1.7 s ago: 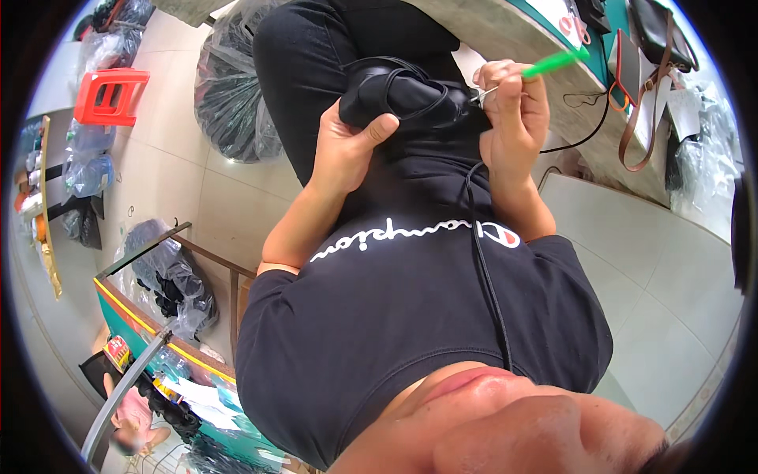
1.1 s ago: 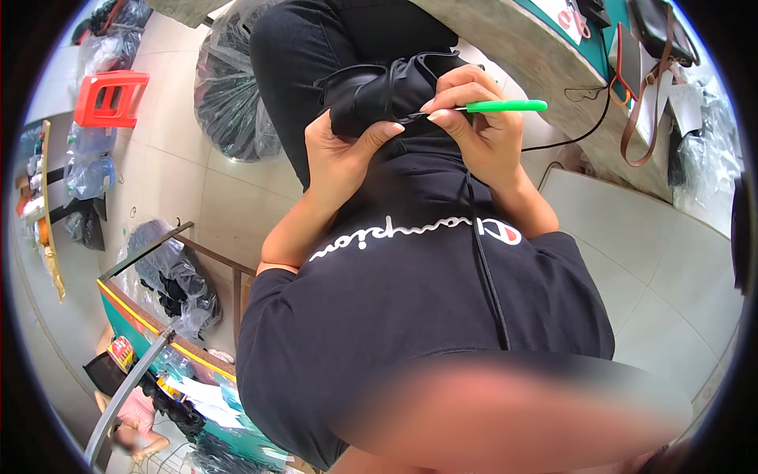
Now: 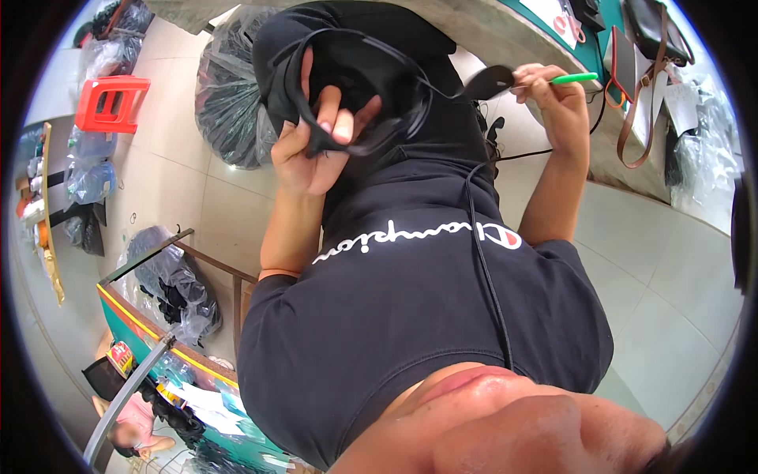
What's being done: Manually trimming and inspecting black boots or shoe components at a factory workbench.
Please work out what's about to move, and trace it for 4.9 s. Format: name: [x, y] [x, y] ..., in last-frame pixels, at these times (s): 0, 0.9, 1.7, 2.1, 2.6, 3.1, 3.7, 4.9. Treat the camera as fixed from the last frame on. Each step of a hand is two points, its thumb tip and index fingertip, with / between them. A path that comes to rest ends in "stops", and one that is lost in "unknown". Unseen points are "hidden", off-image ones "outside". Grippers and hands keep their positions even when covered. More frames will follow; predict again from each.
black leather shoe upper: [349, 92] [376, 63] [391, 111] [406, 129] [390, 142] [393, 142] [377, 150] [333, 130]
green-handled seam ripper: [566, 79] [466, 81] [550, 70] [547, 43] [555, 122] [498, 99] [452, 113] [563, 27]
black leather strip: [487, 83] hidden [449, 42] [505, 85] hidden hidden hidden hidden
left hand: [294, 129]/[305, 53] [353, 95]/[349, 91] [319, 88]/[325, 85] [357, 102]/[391, 123] [342, 107]/[390, 119] [352, 142]/[369, 147] [325, 164]/[329, 157] [284, 119]/[279, 113]
right hand: [542, 76]/[530, 74] [416, 48]/[409, 46] [523, 34]/[495, 29] [556, 40]/[538, 35] [538, 113]/[534, 96] [464, 80]/[458, 68] [421, 118]/[431, 120] [547, 37]/[557, 31]

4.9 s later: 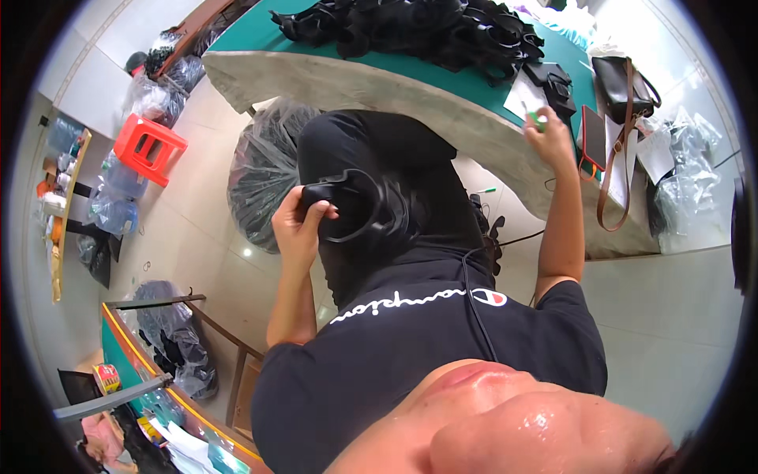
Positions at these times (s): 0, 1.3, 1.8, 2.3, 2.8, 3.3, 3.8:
black leather shoe upper: [361, 211] [383, 229] [397, 219] [374, 202] [384, 176] [390, 187] [401, 215]
green-handled seam ripper: [539, 118] [437, 216] [548, 124] [544, 127] [421, 149] [464, 164] [448, 168]
pink-handled scissors: hidden [403, 208] [531, 125] [539, 127] [546, 128] stops
left hand: [326, 197]/[323, 192] [379, 215]/[380, 213] [372, 207]/[368, 199] [317, 194]/[310, 198] [317, 208]/[343, 174] [356, 190]/[371, 175] [377, 197]/[397, 191]
right hand: [527, 131]/[534, 123] [431, 220]/[411, 198] [525, 125]/[530, 121] [522, 132]/[531, 127] [407, 156]/[410, 156] [465, 143]/[457, 156] [425, 177]/[413, 179]

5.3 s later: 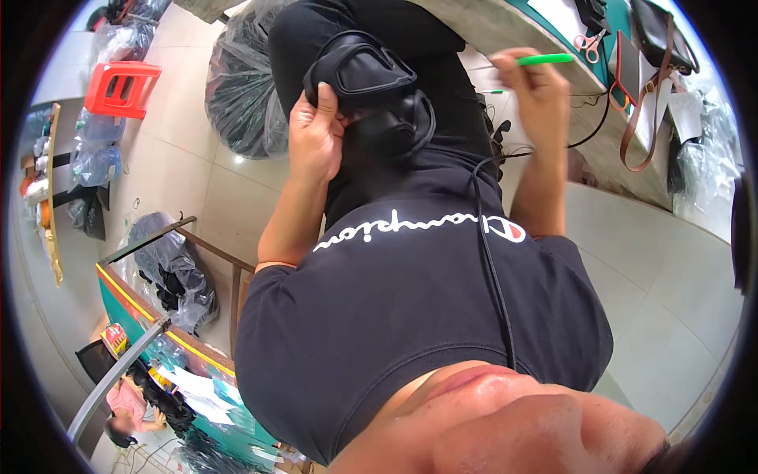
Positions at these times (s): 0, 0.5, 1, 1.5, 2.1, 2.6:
black leather shoe upper: [373, 92] [366, 91] [372, 92] [323, 86] [337, 101] [340, 129]
green-handled seam ripper: [535, 60] [440, 80] [494, 95] [644, 103] [447, 93] [464, 103]
left hand: [322, 79]/[345, 70] [332, 89]/[350, 74] [325, 92]/[345, 75] [249, 95]/[273, 74] [282, 104]/[309, 78] [365, 113]/[369, 94]
right hand: [507, 66]/[509, 70] [395, 90]/[392, 82] [478, 45]/[480, 40] [629, 88]/[624, 87] [407, 93]/[432, 87] [423, 88]/[456, 86]

